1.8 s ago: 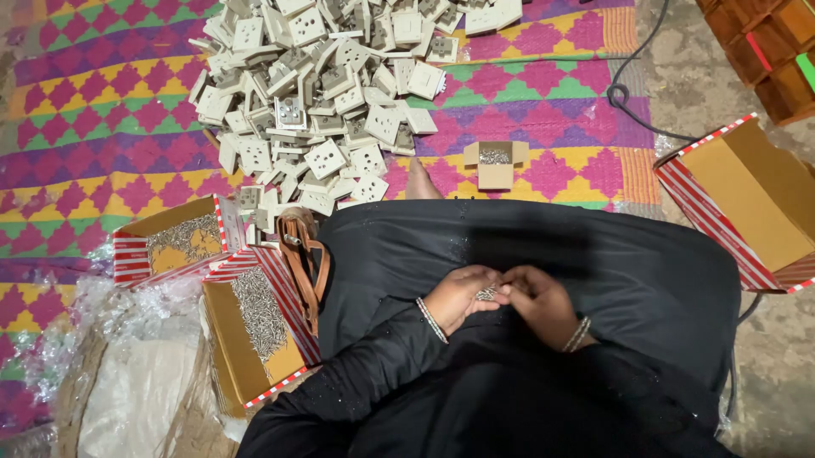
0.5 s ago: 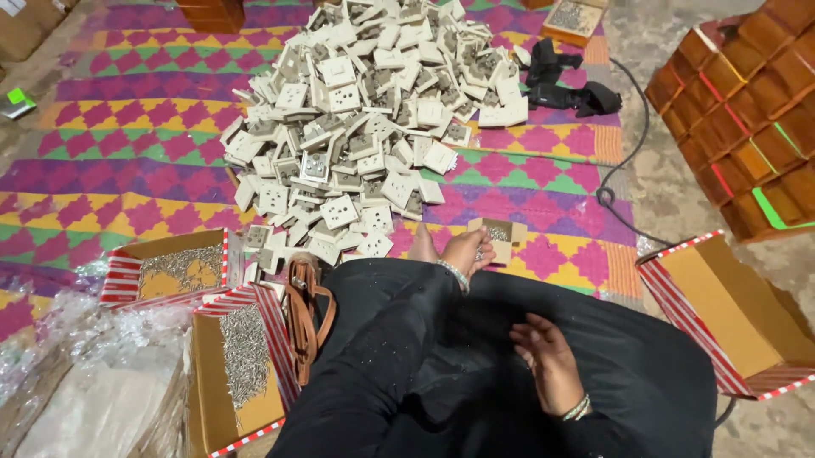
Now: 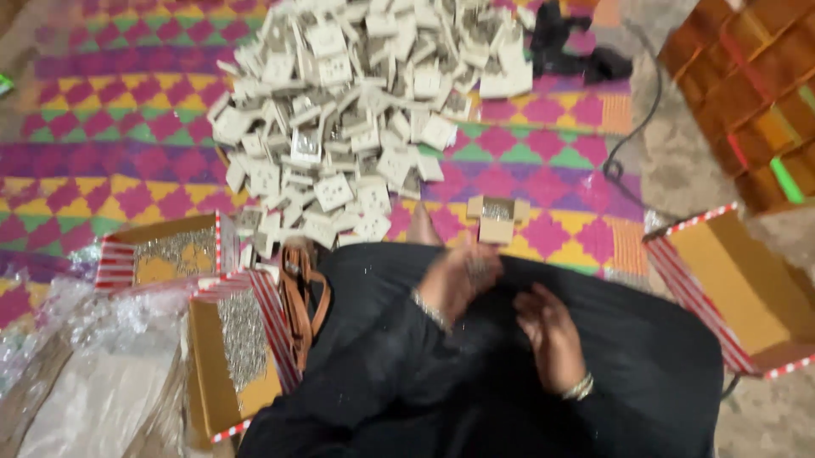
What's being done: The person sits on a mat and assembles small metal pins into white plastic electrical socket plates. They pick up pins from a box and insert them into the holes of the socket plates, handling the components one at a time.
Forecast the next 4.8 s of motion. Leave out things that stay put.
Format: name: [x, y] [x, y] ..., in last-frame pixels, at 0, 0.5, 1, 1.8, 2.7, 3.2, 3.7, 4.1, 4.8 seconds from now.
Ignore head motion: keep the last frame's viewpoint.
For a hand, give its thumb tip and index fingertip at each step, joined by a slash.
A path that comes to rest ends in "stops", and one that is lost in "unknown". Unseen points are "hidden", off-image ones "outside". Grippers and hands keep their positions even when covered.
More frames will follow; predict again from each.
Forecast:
handful of small metal pins: [476, 267] [377, 175] [346, 145] [355, 150] [486, 331] [487, 343] stops
left hand: [467, 232]/[490, 247] [339, 156]/[361, 155] [295, 134]/[315, 133] [303, 135]/[338, 132] [484, 297]/[504, 315] [502, 317]/[504, 325] [499, 324]/[501, 329] [499, 324]/[499, 329] [499, 331]/[501, 340]
right hand: [547, 306]/[537, 284] [614, 293]/[556, 261] [608, 293]/[555, 263] [606, 291]/[554, 262] [500, 343]/[494, 331] [509, 328]/[510, 322] [509, 331]/[509, 323] [509, 333]/[507, 326] [509, 340]/[509, 336]

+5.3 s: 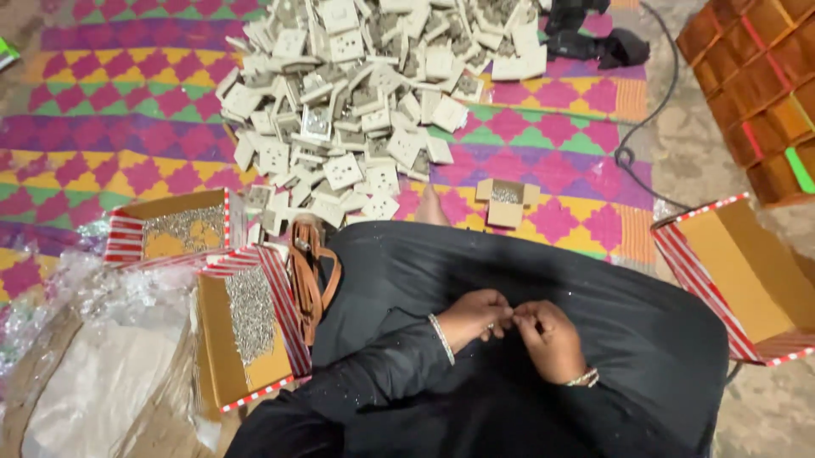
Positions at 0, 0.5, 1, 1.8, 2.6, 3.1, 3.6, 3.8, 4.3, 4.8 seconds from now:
handful of small metal pins: [492, 328] [493, 332] hidden hidden hidden hidden hidden [418, 307] hidden hidden
small cardboard box of pins: [507, 202] [507, 202] [507, 202] [507, 216] [486, 216] [452, 266] [461, 165] [437, 88] outside hidden
left hand: [508, 311]/[508, 317] [510, 311]/[508, 317] [476, 212]/[486, 221] [494, 212]/[487, 220] [464, 211]/[466, 211] [448, 252]/[444, 250] [402, 246]/[412, 284] [431, 267]/[427, 309] [452, 294]/[458, 305] [443, 285]/[457, 258]
right hand: [520, 319]/[522, 314] [520, 320]/[521, 314] [531, 325]/[524, 321] [529, 322]/[525, 318] [515, 316]/[518, 301] [450, 287]/[463, 253] [463, 194]/[483, 180] [439, 120]/[463, 111] outside outside

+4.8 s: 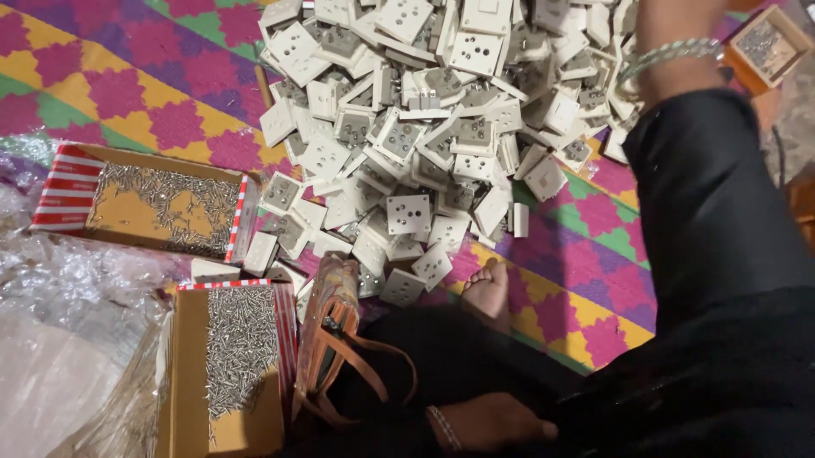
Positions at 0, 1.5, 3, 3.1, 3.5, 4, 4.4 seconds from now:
red-striped box full of pins: [234, 366] [253, 340] hidden [233, 320] [215, 324] [276, 164] [404, 38]
left hand: [544, 443]/[565, 410] [248, 425]/[263, 451] unknown
right hand: [618, 33]/[625, 42] [601, 381]/[607, 373] [621, 449]/[613, 430] [612, 457]/[606, 440] [608, 441]/[602, 425] [597, 415]/[596, 407] [586, 418]/[586, 410]

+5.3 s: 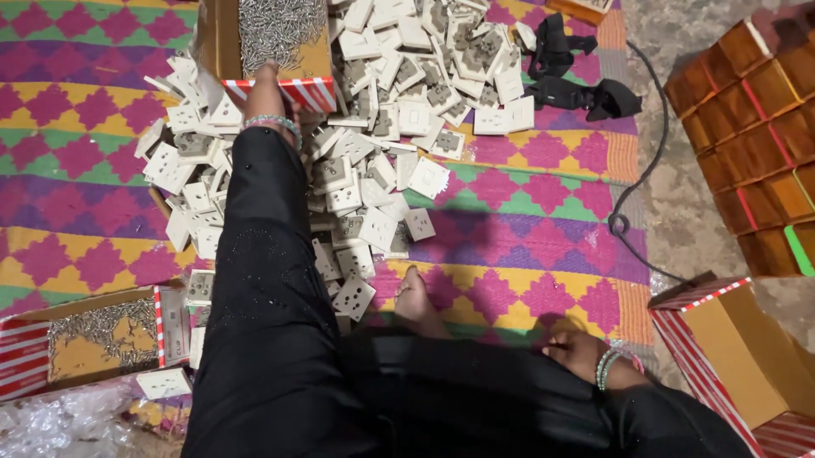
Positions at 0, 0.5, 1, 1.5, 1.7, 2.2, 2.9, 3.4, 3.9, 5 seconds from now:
handful of small metal pins: hidden hidden hidden hidden hidden hidden hidden [496, 450] [500, 419] [503, 415]
empty red-striped cardboard box: [741, 366] [741, 366] [741, 366] [741, 366] [741, 366] [741, 366] [741, 366] [741, 366] [741, 366] [655, 253]
left hand: [265, 60]/[279, 79] [250, 47]/[264, 67] [268, 47]/[291, 72] [262, 40]/[289, 73] [263, 41]/[290, 73] [257, 40]/[280, 79] [425, 202]/[417, 237] [510, 411]/[509, 436] [488, 378]/[517, 398] [511, 389]/[517, 404]
right hand: [546, 352]/[551, 346] [543, 351]/[549, 350] [541, 351]/[545, 349] [541, 352]/[543, 349] [542, 352]/[544, 350] [544, 351]/[546, 349] [545, 329]/[540, 323] [598, 364]/[592, 353] outside/[522, 442] [664, 310]/[664, 304]

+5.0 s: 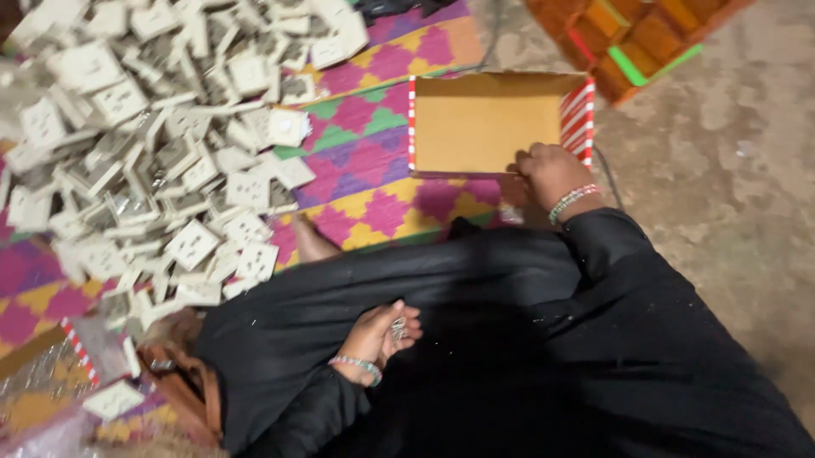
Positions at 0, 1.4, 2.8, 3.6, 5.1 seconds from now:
handful of small metal pins: [399, 328] [389, 335] [407, 346] [403, 353] [398, 353]
empty red-striped cardboard box: [499, 125] [415, 191] stops
left hand: [398, 303]/[413, 314] [364, 304]/[407, 310] [408, 332]/[411, 344] [405, 331]/[408, 347] [389, 322]/[417, 324]
right hand: [525, 178]/[525, 172] [388, 362]/[390, 356] [410, 348]/[413, 342] [409, 348]/[414, 342] [400, 358]/[402, 343]

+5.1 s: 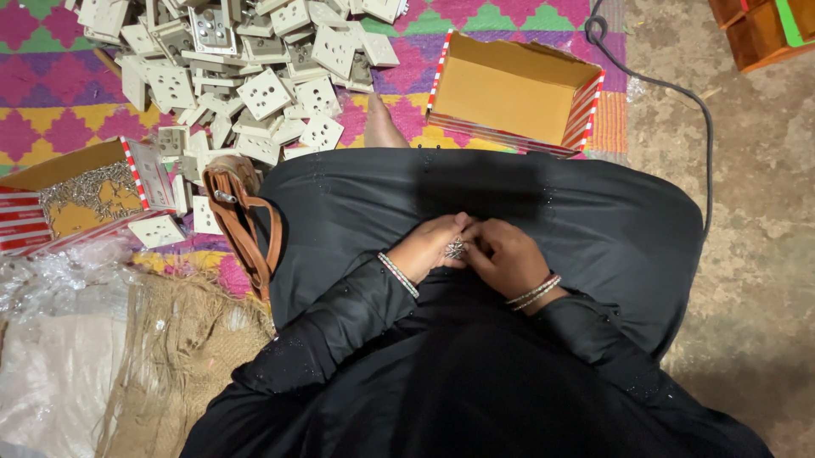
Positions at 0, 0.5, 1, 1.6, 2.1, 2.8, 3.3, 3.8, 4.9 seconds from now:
left hand: [459, 214]/[478, 227] [459, 218]/[475, 232] [468, 213]/[481, 238] [472, 234]/[476, 237] [471, 227]/[473, 233] [468, 235]/[465, 241] [458, 227]/[455, 239] [455, 227]/[453, 240] [446, 213]/[463, 224]
right hand: [465, 248]/[469, 236] [465, 254]/[463, 247] [465, 250]/[462, 243] [477, 235]/[477, 228] [473, 235]/[476, 233] [472, 239]/[474, 235] [466, 236]/[471, 233] [466, 237]/[468, 233] [459, 247]/[459, 239]

